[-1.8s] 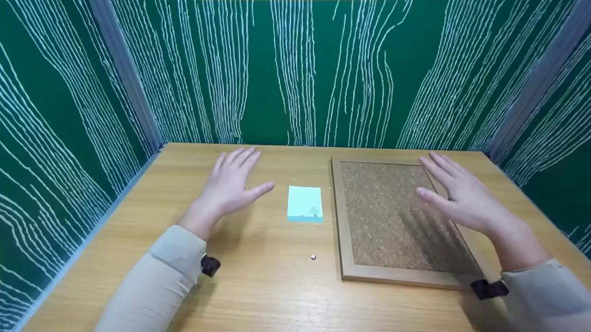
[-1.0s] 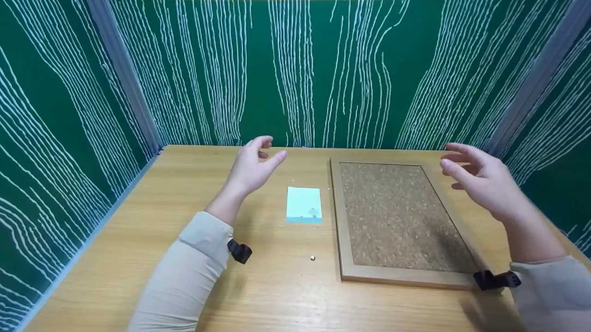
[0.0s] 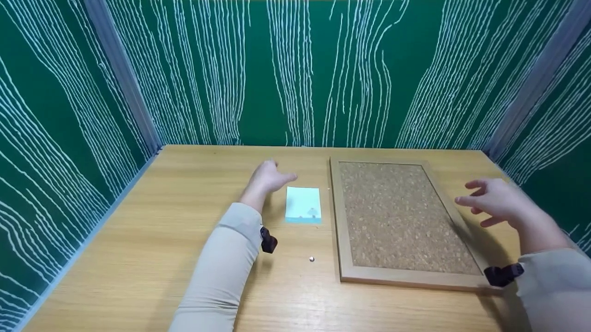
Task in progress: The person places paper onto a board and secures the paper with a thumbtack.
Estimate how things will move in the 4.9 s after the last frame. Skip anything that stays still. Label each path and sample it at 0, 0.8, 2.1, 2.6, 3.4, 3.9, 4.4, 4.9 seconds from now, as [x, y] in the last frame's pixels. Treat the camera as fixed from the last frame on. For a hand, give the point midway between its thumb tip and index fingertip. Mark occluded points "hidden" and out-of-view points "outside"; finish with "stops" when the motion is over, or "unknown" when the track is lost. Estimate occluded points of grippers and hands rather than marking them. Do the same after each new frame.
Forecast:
light blue note paper: [303, 205] [304, 205] [298, 198] [303, 186] [308, 177] [319, 179] [339, 183] [359, 191]
left hand: [297, 166] [302, 194] [298, 185] [303, 178] [304, 169] [314, 171] [334, 175] [354, 181]
right hand: [470, 191] [473, 220] stops

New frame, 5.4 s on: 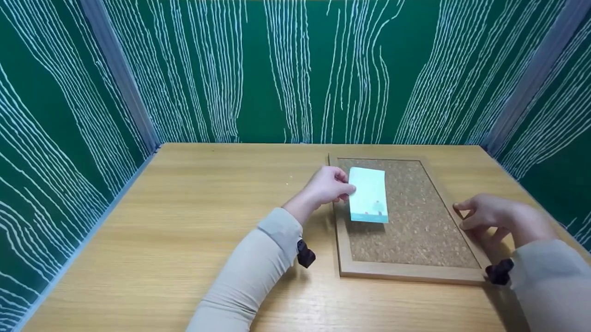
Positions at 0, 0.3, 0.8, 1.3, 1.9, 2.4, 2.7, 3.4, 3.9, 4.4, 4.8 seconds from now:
light blue note paper: [368, 195] [367, 202] [367, 210] stops
left hand: [364, 186] [364, 194] [363, 203] [364, 205] [366, 204] [368, 200] [373, 188] [371, 183] [354, 197] [338, 208] [328, 215]
right hand: [471, 215] [471, 216] [470, 216] [471, 216] [470, 216] [470, 212] [458, 185] [418, 181] [400, 196] [396, 209] [393, 215]

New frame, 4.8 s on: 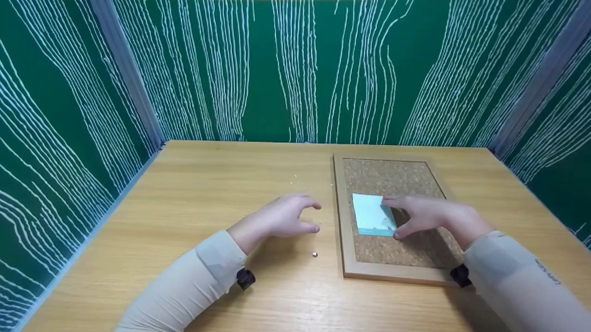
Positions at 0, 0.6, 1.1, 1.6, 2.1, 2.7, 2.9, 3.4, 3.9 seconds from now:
small metal thumbtack: [315, 255] [315, 255] [315, 255] [316, 255] [318, 239] hidden hidden hidden hidden
left hand: [332, 215] [324, 230] [322, 251] [325, 255] [326, 238] [320, 221] [318, 219] [306, 227] [309, 230]

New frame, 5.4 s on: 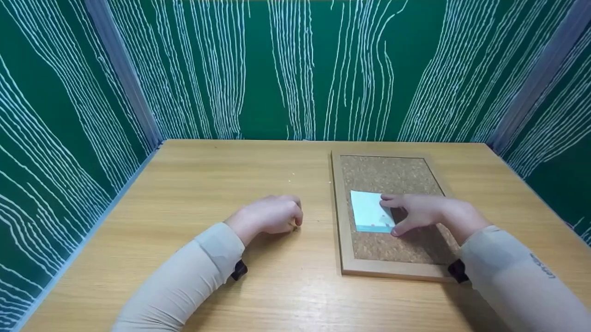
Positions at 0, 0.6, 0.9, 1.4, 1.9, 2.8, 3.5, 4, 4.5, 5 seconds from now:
small metal thumbtack: [294, 224] [294, 227] [295, 222] [297, 213] [303, 192] [313, 176] [327, 175] [346, 174] [357, 177] [360, 192]
left hand: [307, 225] [305, 228] [304, 228] [308, 215] [316, 191] [323, 175] [339, 173] [357, 173] [368, 175] [370, 190]

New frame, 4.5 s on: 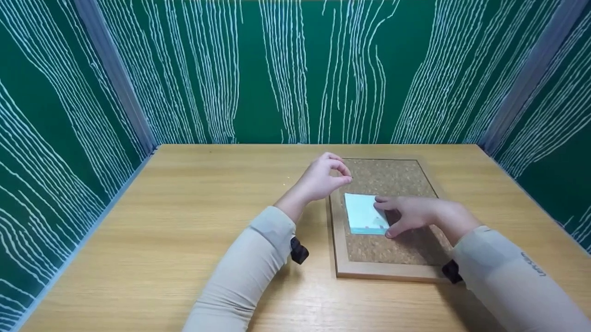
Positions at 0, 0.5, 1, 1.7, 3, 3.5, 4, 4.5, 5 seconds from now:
small metal thumbtack: [351, 179] [355, 194] [353, 201] hidden hidden hidden hidden hidden hidden
left hand: [362, 177] [364, 192] [365, 196] stops

